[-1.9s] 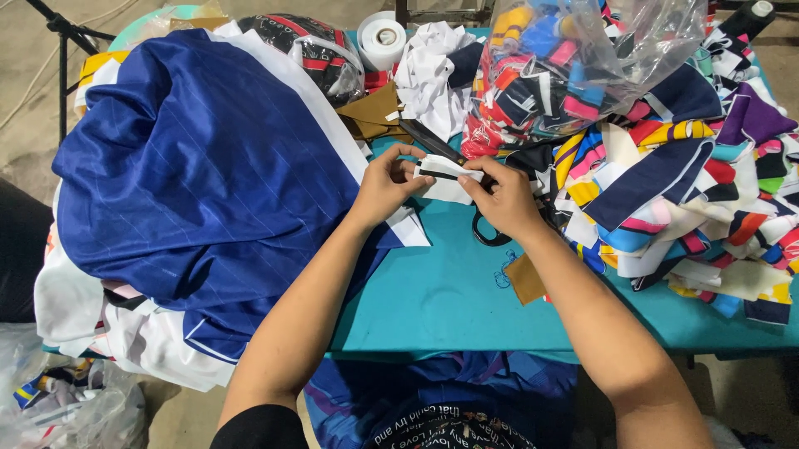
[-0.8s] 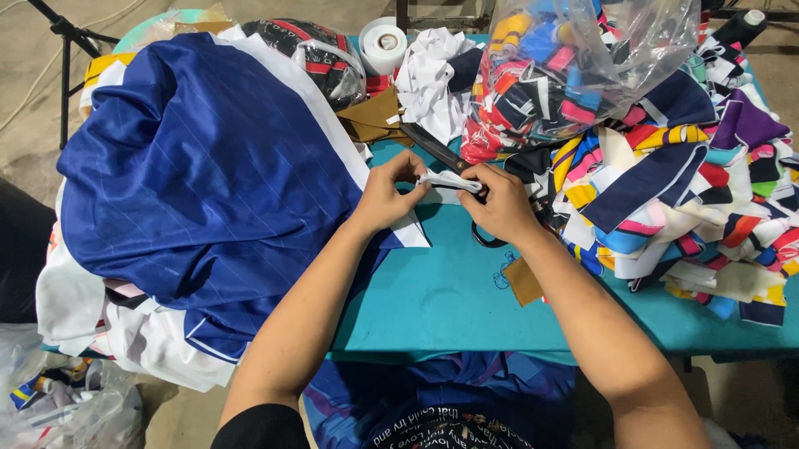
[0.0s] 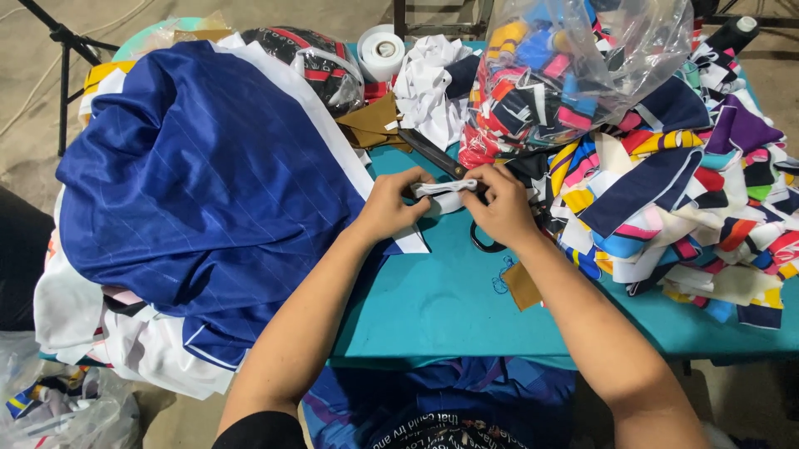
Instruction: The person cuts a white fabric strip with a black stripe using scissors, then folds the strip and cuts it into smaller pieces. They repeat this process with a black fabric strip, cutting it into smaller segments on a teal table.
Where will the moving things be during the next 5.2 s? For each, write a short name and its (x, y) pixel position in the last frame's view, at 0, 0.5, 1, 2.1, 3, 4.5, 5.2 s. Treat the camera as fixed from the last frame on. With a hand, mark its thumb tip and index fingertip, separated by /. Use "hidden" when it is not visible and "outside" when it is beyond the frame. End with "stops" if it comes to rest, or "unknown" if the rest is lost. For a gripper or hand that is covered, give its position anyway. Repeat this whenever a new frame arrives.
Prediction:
left hand: (427, 196)/(431, 187) (439, 208)/(447, 182) (440, 205)/(447, 203) (442, 207)/(445, 199) (441, 203)/(442, 197) (443, 197)/(441, 187) (445, 200)/(438, 183)
right hand: (469, 194)/(466, 184) (468, 183)/(470, 174) (459, 184)/(458, 178) (450, 202)/(445, 185) (446, 205)/(452, 202) (452, 191)/(447, 181) (458, 196)/(457, 187)

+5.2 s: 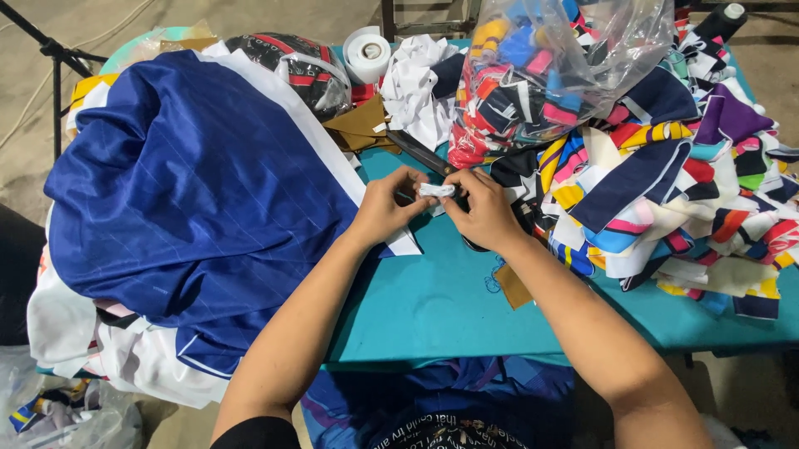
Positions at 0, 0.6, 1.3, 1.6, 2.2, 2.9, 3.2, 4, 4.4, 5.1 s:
left hand: (434, 202)/(426, 184) (429, 200)/(435, 194) (425, 198)/(429, 191) (419, 191)/(425, 184) (426, 195)/(430, 184) (427, 197)/(423, 184) (428, 199)/(423, 182) (437, 203)/(433, 199) (456, 217)/(451, 166) (467, 245)/(481, 211)
right hand: (448, 197)/(445, 187) (448, 191)/(443, 183) (436, 202)/(434, 177) (442, 196)/(437, 184) (446, 190)/(436, 176) (445, 196)/(435, 183) (442, 190)/(446, 174) (604, 81)/(600, 81) (454, 178)/(446, 154) (431, 223)/(423, 217)

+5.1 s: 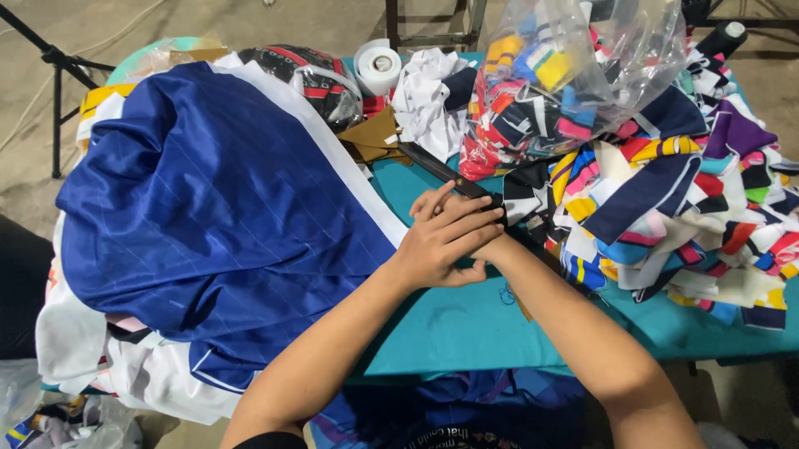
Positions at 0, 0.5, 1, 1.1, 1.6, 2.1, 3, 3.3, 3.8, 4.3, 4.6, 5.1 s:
black fabric strip with white edges: (526, 192) (526, 192) (526, 192) (526, 192) (526, 192) (535, 198) (437, 213) (444, 220) (440, 205) (437, 207) (436, 234) (435, 205)
brown rectangular piece: (526, 307) (526, 307) (526, 307) (526, 307) (571, 294) (553, 289) (527, 301) stops
left hand: (491, 261)/(504, 227) (458, 233)/(474, 208) (462, 231)/(471, 222) (463, 231)/(470, 223) (496, 216)/(505, 201) (505, 208)/(508, 208) (425, 200)/(426, 196) (440, 208)/(437, 205) (430, 212)/(441, 191) (436, 215)/(447, 188) (433, 219)/(450, 215) (430, 216)/(447, 178)
right hand: (447, 236)/(437, 231) (515, 261)/(511, 242) (556, 242)/(582, 274) (552, 236)/(576, 264) (577, 240)/(557, 219) (563, 243)/(549, 241) (443, 219)/(449, 210) (453, 214)/(449, 207) (448, 204)/(445, 191) (454, 202)/(460, 166) (456, 218)/(440, 198) (437, 212)/(439, 194)

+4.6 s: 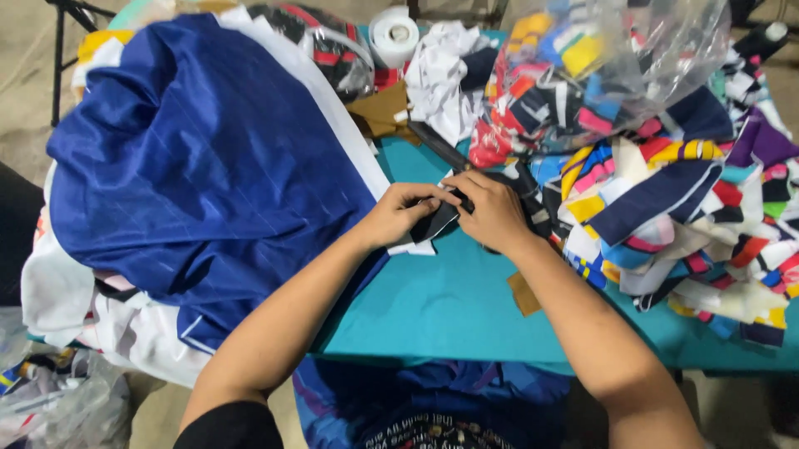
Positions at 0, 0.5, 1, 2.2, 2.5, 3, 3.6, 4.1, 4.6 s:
black fabric strip with white edges: (437, 217) (439, 187) (440, 184) (433, 175) (442, 188) (445, 197) (451, 181) (444, 199) (455, 196)
left hand: (436, 201)/(453, 199) (433, 198)/(455, 160) (452, 210)/(456, 166) (412, 184)/(434, 159) (440, 186)/(442, 180) (431, 205)/(452, 182) (437, 196)/(455, 156) (424, 186)/(440, 179) (434, 191)/(445, 182)
right hand: (459, 203)/(445, 181) (441, 195)/(444, 177) (452, 196)/(449, 200) (463, 198)/(456, 183) (449, 197)/(453, 191) (453, 200)/(454, 195) (451, 193)/(445, 180) (439, 211)/(428, 203) (457, 209)/(443, 216)

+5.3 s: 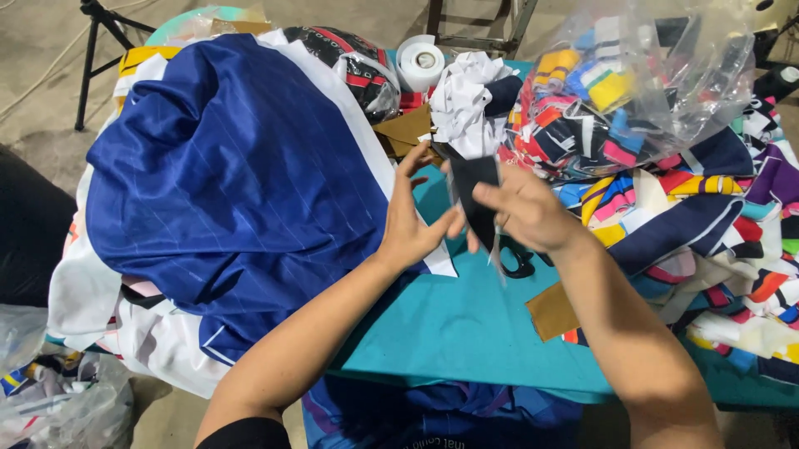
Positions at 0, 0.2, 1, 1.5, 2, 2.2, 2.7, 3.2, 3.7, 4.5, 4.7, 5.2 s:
black fabric strip with white edges: (476, 193) (458, 225) (498, 126) (489, 150) (445, 233) (457, 236) (442, 204) (469, 221) (515, 178) (508, 221) (514, 224) (501, 227)
left hand: (462, 207)/(430, 150) (467, 222)/(465, 226) (476, 228)/(473, 223) (457, 226)/(486, 225) (445, 174)/(449, 190) (435, 189)/(437, 195) (445, 196)/(450, 174) (435, 176)/(424, 196) (445, 185)/(431, 212) (496, 208)/(491, 189) (507, 210)/(509, 205) (485, 213)/(481, 207)
right hand: (474, 195)/(454, 187) (455, 223)/(431, 215) (509, 66)/(502, 58) (493, 108)/(482, 102) (458, 281)/(457, 275) (497, 252)/(505, 221) (451, 235)/(444, 228) (494, 251)/(481, 258) (544, 193)/(531, 186) (509, 220)/(505, 226) (512, 218)/(506, 225) (502, 225)/(495, 231)

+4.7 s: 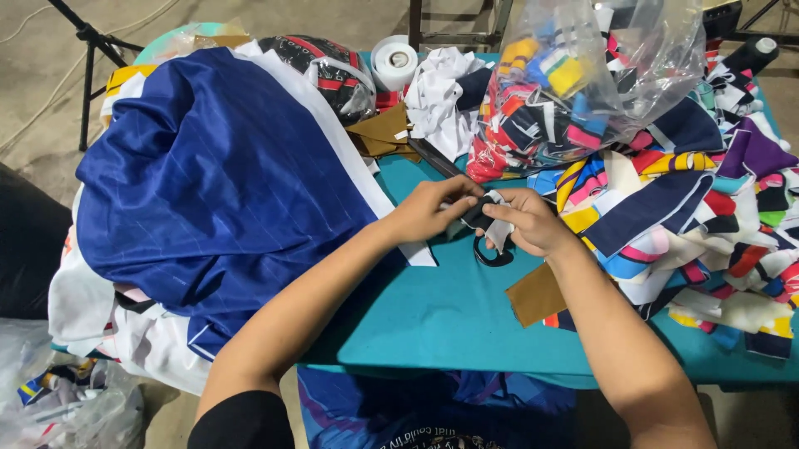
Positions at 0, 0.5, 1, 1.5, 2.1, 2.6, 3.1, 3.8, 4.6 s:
black fabric strip with white edges: (484, 213) (471, 217) (471, 229) (467, 226) (462, 213) (455, 230) (441, 214) (447, 223) (457, 218)
left hand: (474, 201)/(477, 196) (453, 205)/(450, 199) (457, 222)/(462, 210) (459, 218)/(462, 213) (446, 206)/(453, 208) (447, 213)/(443, 219) (443, 194)/(453, 194) (442, 194)/(453, 198) (452, 200)/(455, 197)
right hand: (483, 208)/(477, 215) (473, 215)/(467, 222) (463, 227)/(454, 231) (462, 223)/(456, 230) (468, 209)/(462, 211) (484, 211)/(473, 184) (462, 203)/(457, 186) (460, 221)/(457, 201) (471, 202)/(466, 193)

